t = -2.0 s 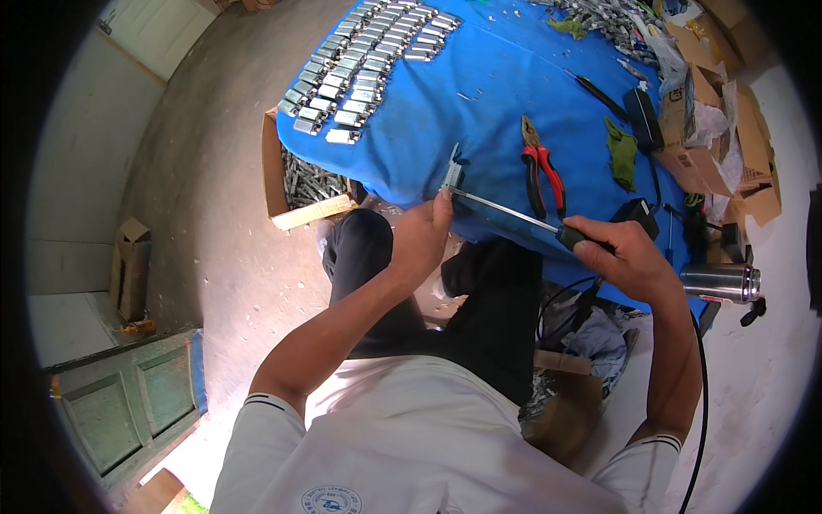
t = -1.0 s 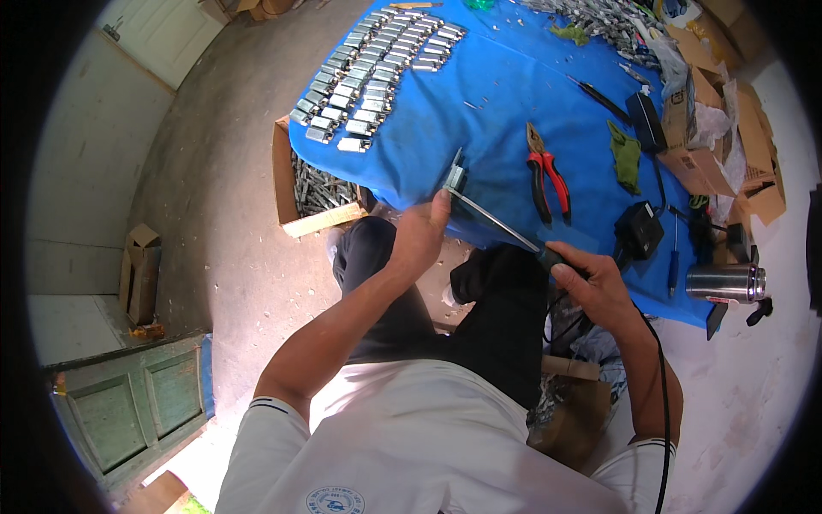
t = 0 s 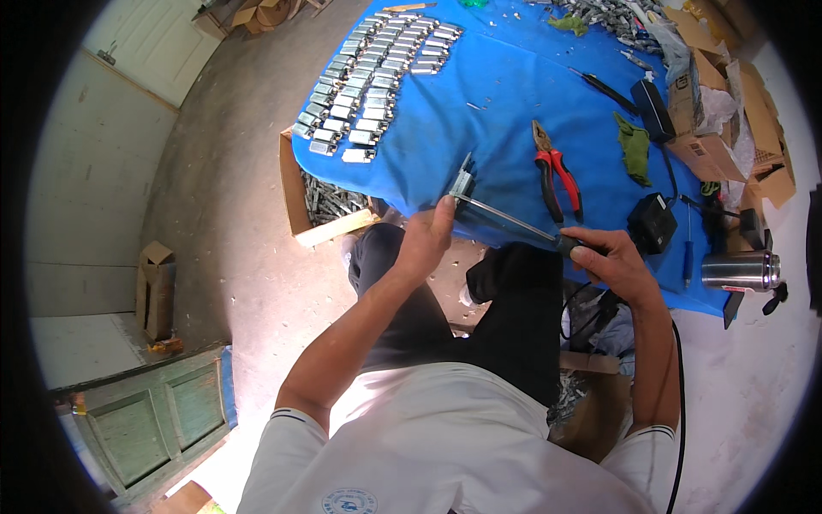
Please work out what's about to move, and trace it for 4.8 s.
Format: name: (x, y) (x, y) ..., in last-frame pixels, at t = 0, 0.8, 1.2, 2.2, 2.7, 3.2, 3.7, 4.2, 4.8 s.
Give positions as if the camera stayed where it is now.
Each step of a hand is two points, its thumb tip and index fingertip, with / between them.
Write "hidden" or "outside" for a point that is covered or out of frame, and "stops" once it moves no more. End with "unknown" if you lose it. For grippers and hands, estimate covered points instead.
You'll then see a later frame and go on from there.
long screwdriver with dark green handle: (541, 234) (530, 247) (528, 249) (523, 252) (519, 249) (517, 245) (527, 242) (529, 253) (525, 250)
silver metal hinge: (460, 184) (456, 184) (450, 181) (451, 186) (447, 178) (445, 176) (454, 181) stops
left hand: (447, 198)/(446, 240) (446, 196)/(445, 239) (446, 198)/(444, 238) (435, 193)/(431, 230) stops
right hand: (575, 252)/(565, 237) (561, 270)/(549, 254) (548, 280)/(553, 248) (553, 270)/(543, 269) (540, 280)/(536, 246) (536, 278)/(533, 241) (557, 262)/(542, 245) (563, 277)/(549, 259) (555, 273)/(540, 255)

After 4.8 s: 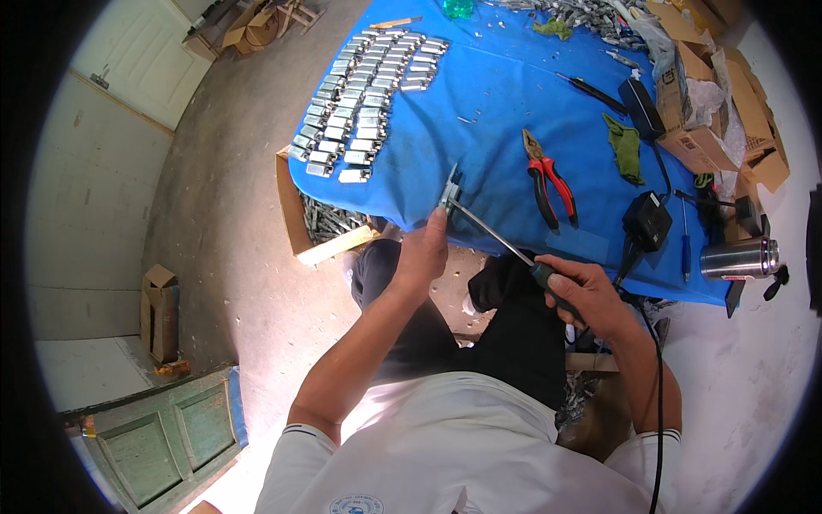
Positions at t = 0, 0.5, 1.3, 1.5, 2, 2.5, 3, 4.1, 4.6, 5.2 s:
right hand: (554, 279)/(539, 262) (548, 275)/(541, 250) (558, 276)/(541, 264) (557, 272)/(540, 260) (559, 266)/(542, 255) (558, 260)/(541, 250) (549, 276)/(545, 248) (551, 275)/(551, 245) (555, 279)/(545, 259) (547, 288)/(539, 269)

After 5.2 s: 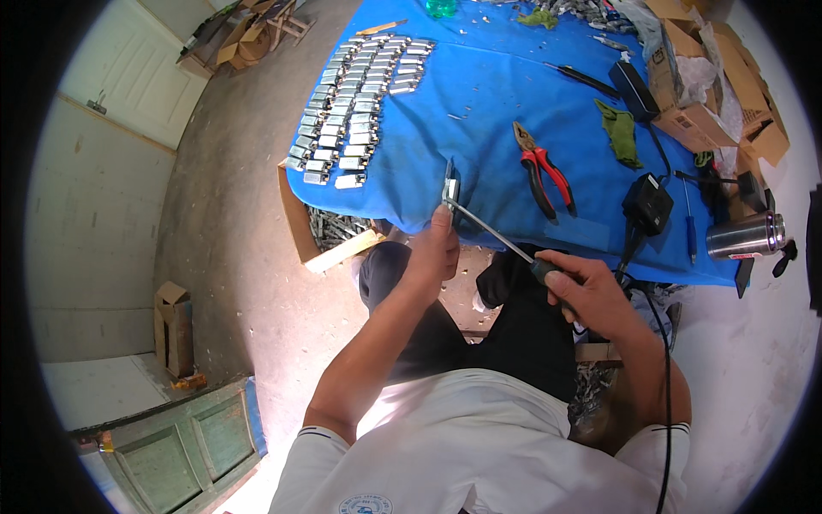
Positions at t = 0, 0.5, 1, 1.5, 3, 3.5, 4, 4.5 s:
long screwdriver with dark green handle: (524, 256) (526, 254) (530, 248) (535, 239) (464, 198) (443, 263) (494, 166) (500, 138)
silver metal hinge: (450, 191) (448, 193) (453, 193) (455, 192) (469, 243) (485, 282) (480, 241) (463, 207)
left hand: (444, 203)/(438, 245) (442, 206)/(441, 247) (447, 206)/(441, 248) (446, 204)/(436, 246) (450, 240)/(464, 291) (457, 246)/(464, 275) (440, 230)/(454, 258) (431, 212)/(444, 243)
right hand: (548, 280)/(539, 261) (554, 272)/(542, 257) (559, 262)/(545, 252) (559, 256)/(550, 233) (482, 257)/(477, 235) (506, 292)/(486, 267) (513, 226)/(509, 206) (517, 189)/(521, 167)

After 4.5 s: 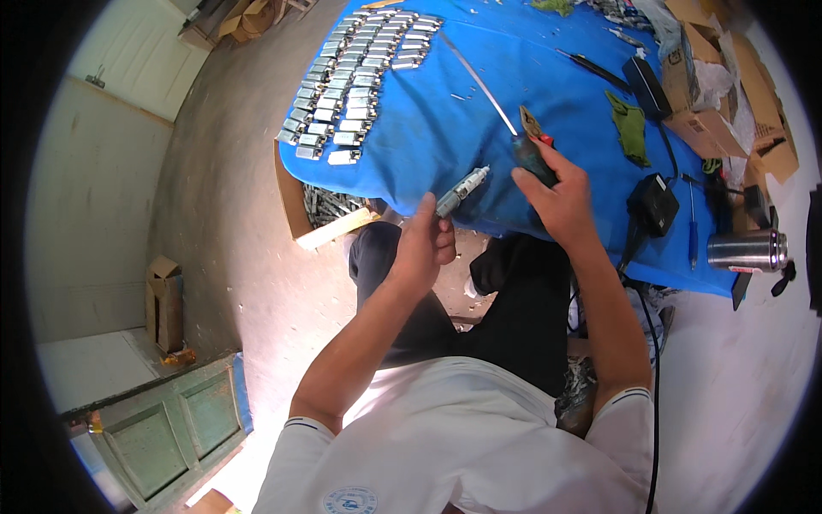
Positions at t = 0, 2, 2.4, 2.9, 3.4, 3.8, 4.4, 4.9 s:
long screwdriver with dark green handle: (506, 121) (566, 239) (561, 237) (562, 237) (559, 243) stops
silver metal hinge: (461, 190) (479, 197) (478, 194) stops
left hand: (428, 193)/(439, 227) (450, 200)/(451, 226) (451, 196)/(455, 226) (443, 195)/(453, 233) stops
right hand: (520, 176)/(525, 153) (612, 272)/(605, 245) (602, 272)/(596, 241) (603, 265)/(596, 241) (594, 272)/(590, 246) (593, 278)/(589, 251) (596, 279)/(592, 250) (593, 283)/(588, 256)

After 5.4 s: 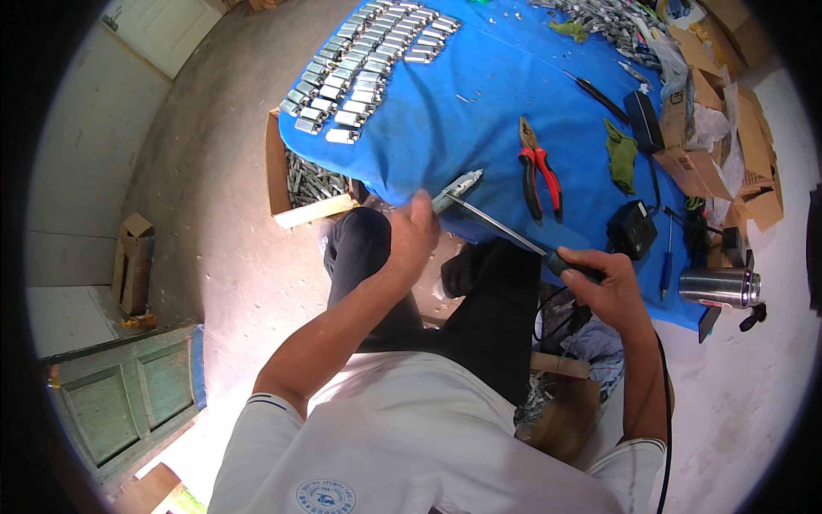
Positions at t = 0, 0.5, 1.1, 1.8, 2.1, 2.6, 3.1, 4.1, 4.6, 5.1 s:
long screwdriver with dark green handle: (533, 245) (540, 250) (534, 263) (529, 254) (532, 258) (527, 266) (525, 262) stops
right hand: (567, 277)/(562, 253) (574, 283)/(571, 257) (560, 298)/(559, 270) (561, 279)/(551, 262) (556, 290)/(556, 265) (554, 303)/(552, 276) (555, 293)/(550, 269) stops

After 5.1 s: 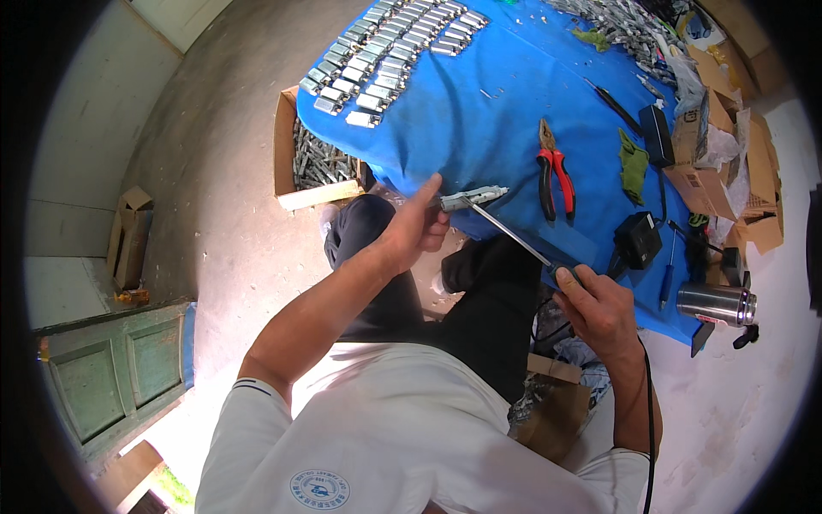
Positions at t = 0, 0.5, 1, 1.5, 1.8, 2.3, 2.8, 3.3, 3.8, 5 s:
long screwdriver with dark green handle: (542, 260) (547, 251) (546, 244) (549, 250) (556, 247) (553, 252) (547, 250) (542, 248) (526, 255) (568, 245)
silver metal hinge: (473, 198) (475, 191) (478, 185) (477, 176) (485, 185) (486, 184) (485, 187) (479, 185) (470, 187) (488, 184)
left hand: (440, 177)/(437, 214) (447, 177)/(446, 211) (452, 183)/(458, 216) (452, 172)/(447, 212) (459, 178)/(445, 213) (458, 180)/(443, 212) (459, 177)/(440, 213) (457, 174)/(440, 212) (444, 173)/(426, 209) (456, 178)/(446, 210)
right hand: (566, 296)/(564, 272) (569, 286)/(571, 261) (574, 280)/(574, 255) (576, 286)/(576, 261) (582, 289)/(587, 265) (580, 289)/(584, 266) (575, 290)/(576, 264) (572, 284)/(570, 257) (560, 275)/(550, 260) (595, 281)/(595, 252)

